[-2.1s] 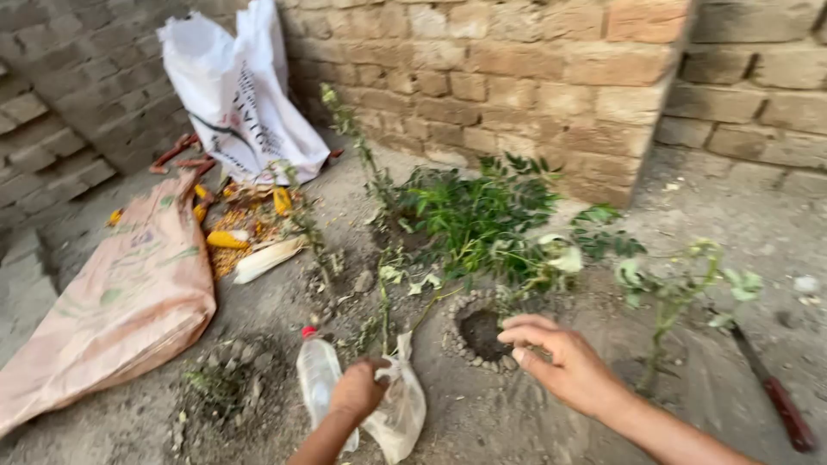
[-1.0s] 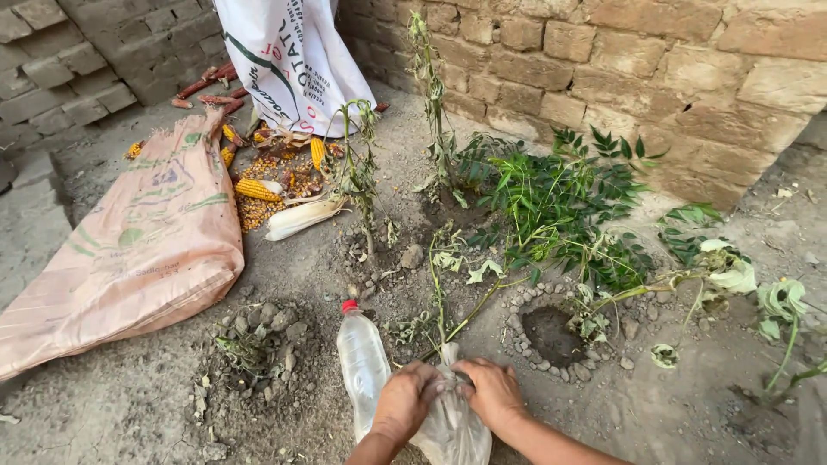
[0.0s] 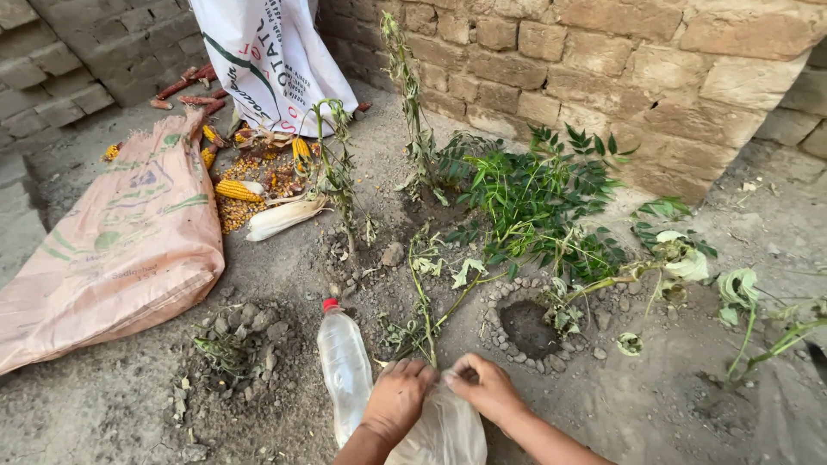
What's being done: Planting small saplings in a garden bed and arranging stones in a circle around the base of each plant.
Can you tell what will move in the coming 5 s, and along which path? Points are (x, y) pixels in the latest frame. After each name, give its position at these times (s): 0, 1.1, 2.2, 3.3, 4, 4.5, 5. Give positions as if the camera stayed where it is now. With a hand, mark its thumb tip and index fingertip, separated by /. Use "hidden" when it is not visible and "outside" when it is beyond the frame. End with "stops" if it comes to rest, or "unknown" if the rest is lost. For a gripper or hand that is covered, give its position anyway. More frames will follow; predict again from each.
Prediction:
translucent plastic bag: (442, 429) (419, 411) (432, 399) (429, 380) (424, 379) (435, 378) (427, 340)
leafy green sapling: (532, 207) (532, 207) (532, 207) (532, 207) (532, 207) (545, 206) (583, 121)
wilted sapling with bare root: (424, 304) (424, 304) (503, 231) outside (655, 209) (640, 250) (640, 250)
left hand: (424, 387)/(429, 380) (379, 387)/(382, 387) (412, 381)/(405, 376) (391, 340)/(389, 332) (383, 353)/(383, 355) (402, 341)/(395, 339) (386, 344)/(386, 352)
right hand: (452, 383)/(457, 382) (500, 358)/(501, 355) (454, 333)/(453, 322) outside (687, 150)/(678, 132) (465, 297)/(458, 302) (472, 255)/(472, 246)

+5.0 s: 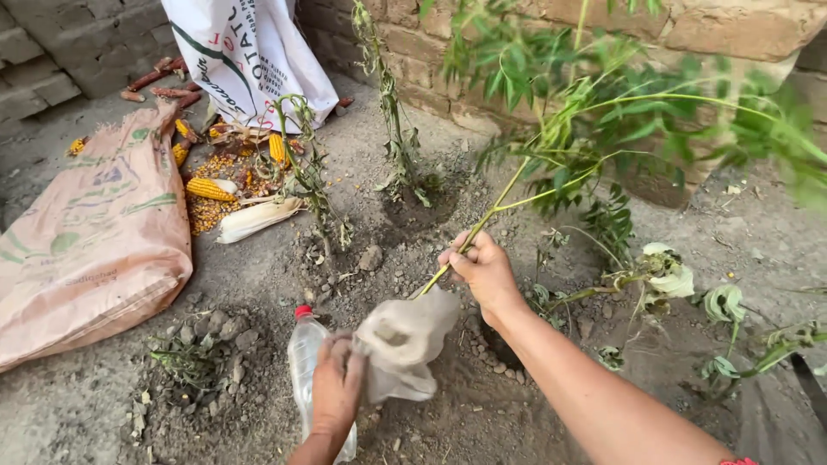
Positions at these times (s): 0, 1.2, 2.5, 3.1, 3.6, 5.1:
translucent plastic bag: (403, 342) (423, 373) (428, 418) (434, 400) (400, 386) (194, 450)
leafy green sapling: (575, 116) (585, 134) (440, 226) (460, 232) (437, 219) (110, 226)
wilted sapling with bare root: (607, 258) (607, 258) (607, 258) (607, 258) (582, 273) outside
left hand: (359, 347)/(360, 355) (405, 384)/(393, 358) (413, 333)/(419, 334) (445, 356)/(425, 329) (406, 333)/(396, 347) (146, 416)/(158, 404)
right hand: (454, 255)/(454, 245) (465, 276)/(469, 265) (482, 354)/(478, 333) (447, 367)/(434, 346) (638, 356)/(622, 337) (806, 208)/outside

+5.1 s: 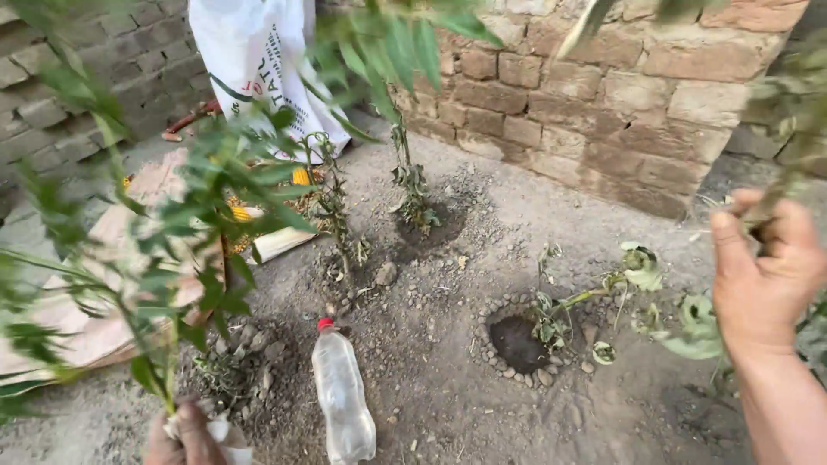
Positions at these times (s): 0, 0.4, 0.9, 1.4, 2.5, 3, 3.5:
translucent plastic bag: (222, 439) (254, 454) (305, 448) (279, 443) hidden hidden hidden
leafy green sapling: (162, 245) (227, 322) (273, 334) (329, 270) stops
wilted sapling with bare root: (788, 168) (406, 244) (397, 358) (415, 374) (490, 350) (447, 369) (411, 386)
left hand: (182, 409)/(191, 402) (260, 432)/(257, 431) (293, 431)/(271, 427) (394, 383)/(409, 360) (445, 361)/(449, 328) unknown
right hand: (725, 210)/(750, 202) (541, 290)/(536, 266) (487, 364)/(474, 354) (531, 377)/(516, 353) outside/(772, 289) outside outside

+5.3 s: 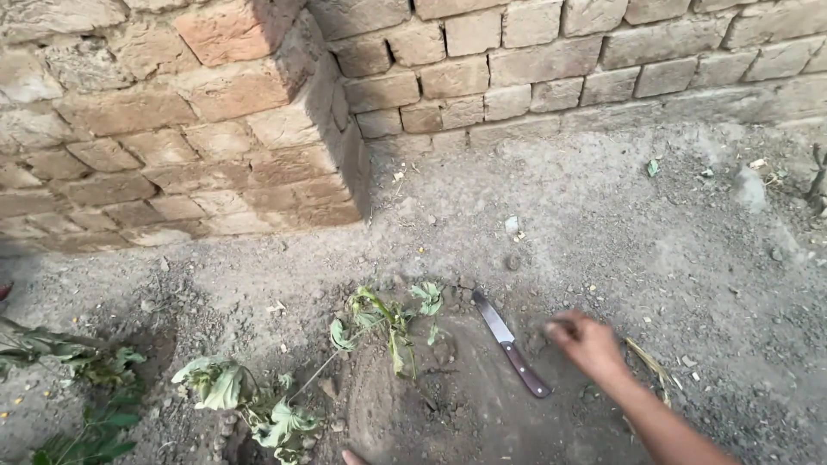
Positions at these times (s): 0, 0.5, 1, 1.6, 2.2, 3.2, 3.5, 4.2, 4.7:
knife with red-brown handle: (508, 344) (534, 310) (561, 316) stops
small grey-brown stone: hidden hidden (464, 319) (496, 379) (467, 397) (460, 394) stops
right hand: (549, 331)/(553, 323) (544, 341)/(549, 339) (492, 337)/(471, 332) (498, 384)/(495, 365) (482, 399)/(471, 384) (494, 374)/(470, 361) (496, 325)/(489, 313) (480, 322)/(479, 314) (478, 319)/(478, 309)

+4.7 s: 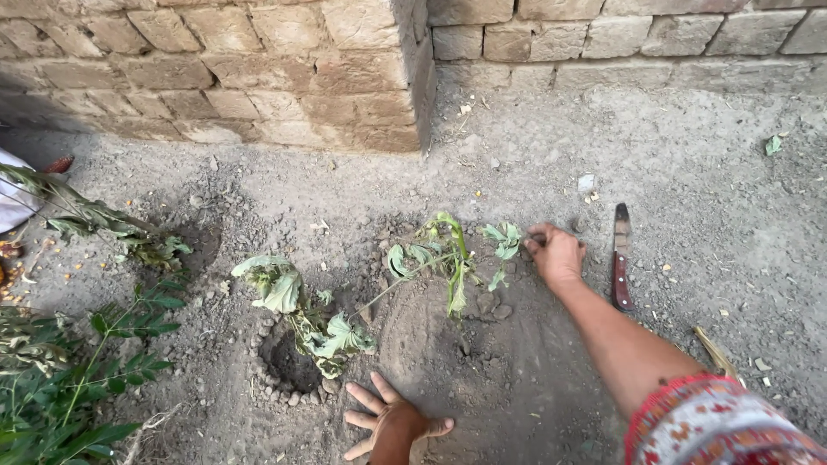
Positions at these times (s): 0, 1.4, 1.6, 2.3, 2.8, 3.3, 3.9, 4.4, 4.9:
small grey-brown stone: (536, 239) (512, 323) stops
small grey-brown stone: hidden (590, 313) (591, 314) (593, 317) (570, 325) (522, 342) (514, 339) stops
right hand: (527, 247)/(529, 237) (513, 331)/(514, 316) (528, 325)/(528, 309) (596, 329)/(588, 303) (570, 336)/(572, 318) (526, 354)/(522, 330) (519, 351)/(516, 331) (519, 351)/(516, 331) (583, 261)/(572, 237)

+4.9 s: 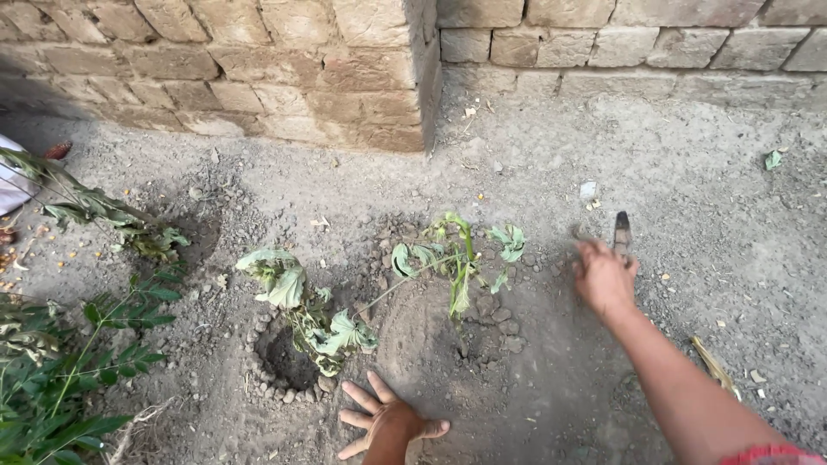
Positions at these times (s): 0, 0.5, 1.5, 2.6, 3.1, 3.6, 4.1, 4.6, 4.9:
small round grey stone: (579, 231) (578, 238) (555, 342) (514, 358) stops
left hand: (451, 423)/(362, 378) (450, 422)/(363, 376) (450, 423)/(363, 373) (452, 419)/(364, 373) (454, 420)/(364, 375) outside/(499, 429) outside/(519, 403) (487, 464)/(486, 411) (452, 440)/(420, 392)
right hand: (583, 267)/(573, 242) (590, 254)/(577, 242) (558, 352)/(558, 330) (514, 368)/(517, 349) (561, 377)/(580, 336) (554, 374)/(570, 334) (552, 377)/(572, 335) stops

